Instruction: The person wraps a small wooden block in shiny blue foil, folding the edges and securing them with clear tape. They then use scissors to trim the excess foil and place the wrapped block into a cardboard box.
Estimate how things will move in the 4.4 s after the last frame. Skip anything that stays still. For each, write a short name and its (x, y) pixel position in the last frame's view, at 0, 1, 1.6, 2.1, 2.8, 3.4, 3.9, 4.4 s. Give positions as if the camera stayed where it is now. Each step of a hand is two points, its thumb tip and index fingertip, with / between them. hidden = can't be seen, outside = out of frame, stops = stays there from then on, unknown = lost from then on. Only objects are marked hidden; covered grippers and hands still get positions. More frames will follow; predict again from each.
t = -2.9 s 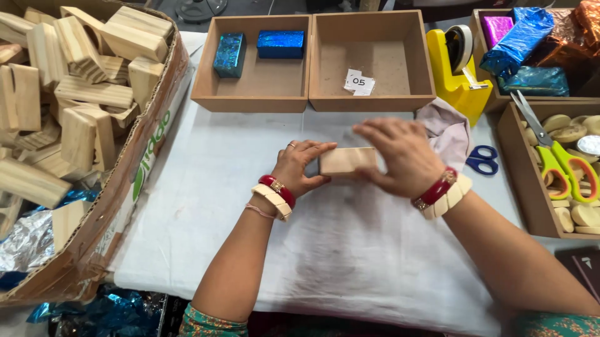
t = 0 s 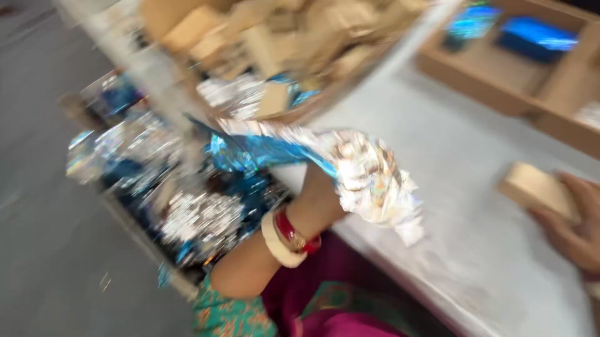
small wooden block: (538, 192) hidden hidden hidden hidden (556, 228) (527, 210) (547, 215)
blue and silver foil sheet: (323, 164) (555, 196) (526, 177) (512, 188) (505, 199) (485, 247) (514, 241) (501, 232)
left hand: (369, 177)/(371, 155) (548, 135)/(560, 131) (533, 208)/(545, 142) (542, 200)/(556, 156) (520, 195)/(558, 164) (532, 134)/outside (535, 155)/(561, 163) (502, 172)/(511, 173)
right hand: (544, 213)/(578, 178) outside outside (567, 242)/(568, 196) (552, 230)/(566, 188) (564, 251)/(598, 218) (536, 238)/(542, 200) (532, 243)/(553, 202)

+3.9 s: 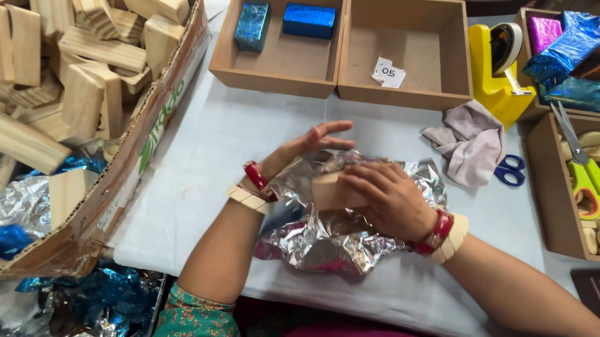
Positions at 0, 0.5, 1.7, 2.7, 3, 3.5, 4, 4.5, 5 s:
small wooden block: (336, 191) (346, 194) (373, 153) (354, 173) (355, 173) (355, 173) (355, 173) (356, 170) (370, 157)
blue and silver foil sheet: (342, 220) (341, 201) (321, 161) (318, 164) (325, 160) (333, 161) (321, 162) stops
left hand: (317, 140)/(348, 127) (319, 147)/(326, 145) (336, 191)/(330, 131) (328, 145)/(315, 109) (331, 157)/(316, 113) (306, 171)/(299, 107) (337, 151)/(337, 133) (353, 187)/(350, 131) (359, 188)/(344, 127)
right hand: (358, 204)/(343, 174) (352, 217)/(348, 177) (371, 173)/(384, 129) (364, 185)/(371, 148) (378, 145)/(390, 104) (414, 126)/(421, 101) (399, 128)/(400, 111) (353, 190)/(351, 153) (366, 174)/(375, 135)

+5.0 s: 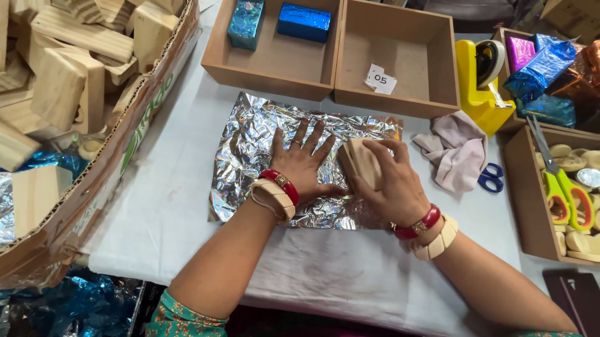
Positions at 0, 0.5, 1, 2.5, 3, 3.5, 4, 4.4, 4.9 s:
small wooden block: (361, 164) (344, 166) (349, 167) (356, 161) (352, 160) (355, 156) hidden hidden hidden
blue and silver foil sheet: (309, 164) (308, 161) (310, 152) (305, 146) (312, 145) (320, 144) (328, 149) (328, 144) (321, 144)
left hand: (347, 194)/(332, 134) (316, 201)/(319, 128) (298, 189)/(297, 118) (332, 186)/(333, 179) (333, 164)/(323, 163) (320, 180)/(326, 166) (279, 140)/(276, 137) (261, 135)/(266, 123) (236, 118)/(226, 99)
right hand: (356, 180)/(366, 142) (360, 190)/(362, 143) (367, 185)/(359, 151) (374, 191)/(367, 181) (373, 194)/(371, 172) (379, 162)/(383, 160) (379, 160)/(384, 157) (381, 160)/(386, 157) (379, 162)/(387, 161)

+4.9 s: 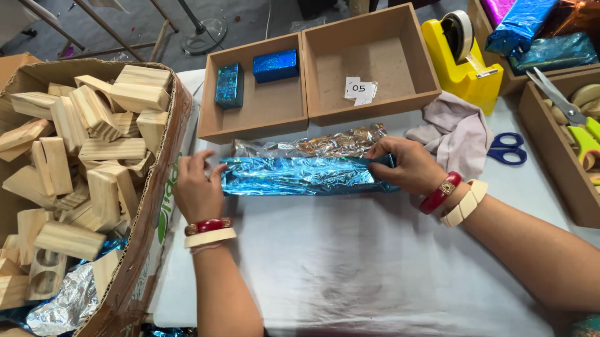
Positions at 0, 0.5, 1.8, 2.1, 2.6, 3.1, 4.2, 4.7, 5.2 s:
blue and silver foil sheet: (307, 167) (306, 167) (315, 182) (309, 183) (302, 180) (302, 189) (293, 189) (294, 193) (287, 194)
left hand: (231, 167)/(218, 155) (350, 182)/(352, 170) (359, 195)/(345, 168) (358, 195)/(344, 168) (337, 196)/(321, 174) (268, 182)/(258, 178) (344, 206)/(335, 181) (347, 211)/(334, 178) (343, 207)/(333, 178)
right hand: (371, 167)/(379, 163) (372, 164)/(376, 161) (394, 172)/(382, 142) (368, 183)/(359, 159) (353, 203)/(340, 178) (354, 208)/(342, 182) (351, 209)/(337, 174) (357, 209)/(345, 174) (358, 208)/(350, 173)

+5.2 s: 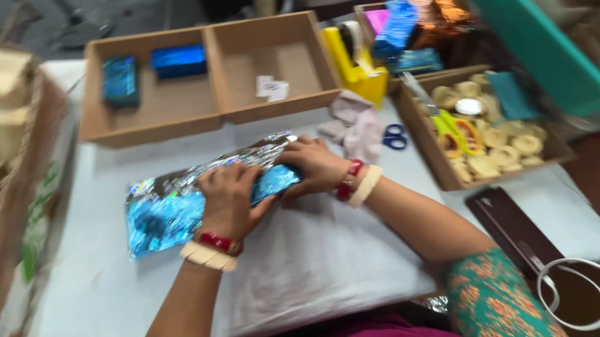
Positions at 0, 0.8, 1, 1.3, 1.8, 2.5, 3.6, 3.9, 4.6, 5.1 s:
blue and silver foil sheet: (214, 194) (227, 195) (231, 193) (229, 192) (235, 189) (231, 194) (226, 190) (229, 188) (234, 194) (233, 197)
piece of clear tape: hidden hidden (380, 75) (368, 68) (374, 62) (382, 77) (279, 158) (285, 169) (279, 176) (285, 158)
left hand: (276, 200)/(263, 171) (277, 203)/(264, 173) (279, 202)/(264, 172) (278, 202)/(263, 171) (280, 202)/(266, 171) (278, 204)/(263, 175) (272, 212)/(262, 173) (270, 189)/(273, 180) (276, 194)/(284, 181) (278, 195)/(284, 183)
right hand: (289, 199)/(279, 165) (435, 71)/(438, 60) (380, 79)/(389, 67) (374, 66)/(380, 66) (376, 65)/(377, 67) (377, 82)/(399, 70) (288, 170)/(278, 143) (300, 182)/(277, 158) (297, 191)/(270, 170) (297, 173)/(280, 157)

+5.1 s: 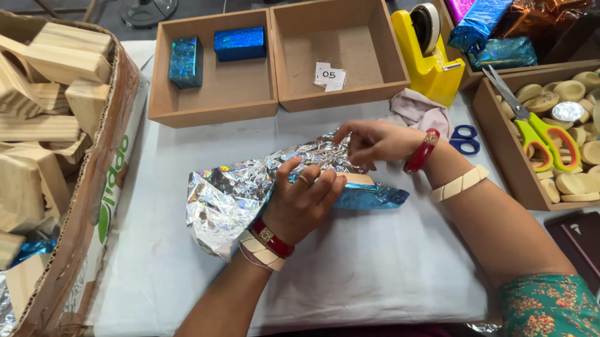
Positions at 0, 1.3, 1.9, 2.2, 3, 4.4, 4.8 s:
piece of clear tape: (341, 150) (332, 168) (329, 171) (333, 166) (339, 175) hidden hidden
left hand: (333, 189)/(342, 178) (329, 185)/(332, 176) (333, 187)/(335, 179) (331, 187)/(335, 178) (328, 186)/(334, 174) (318, 187)/(308, 182) (308, 174)/(308, 172)
right hand: (353, 167)/(336, 149) (354, 180)/(326, 158) (352, 187)/(320, 164) (350, 186)/(323, 158) (353, 188)/(335, 170) (352, 179)/(338, 166) (342, 189)/(328, 168)

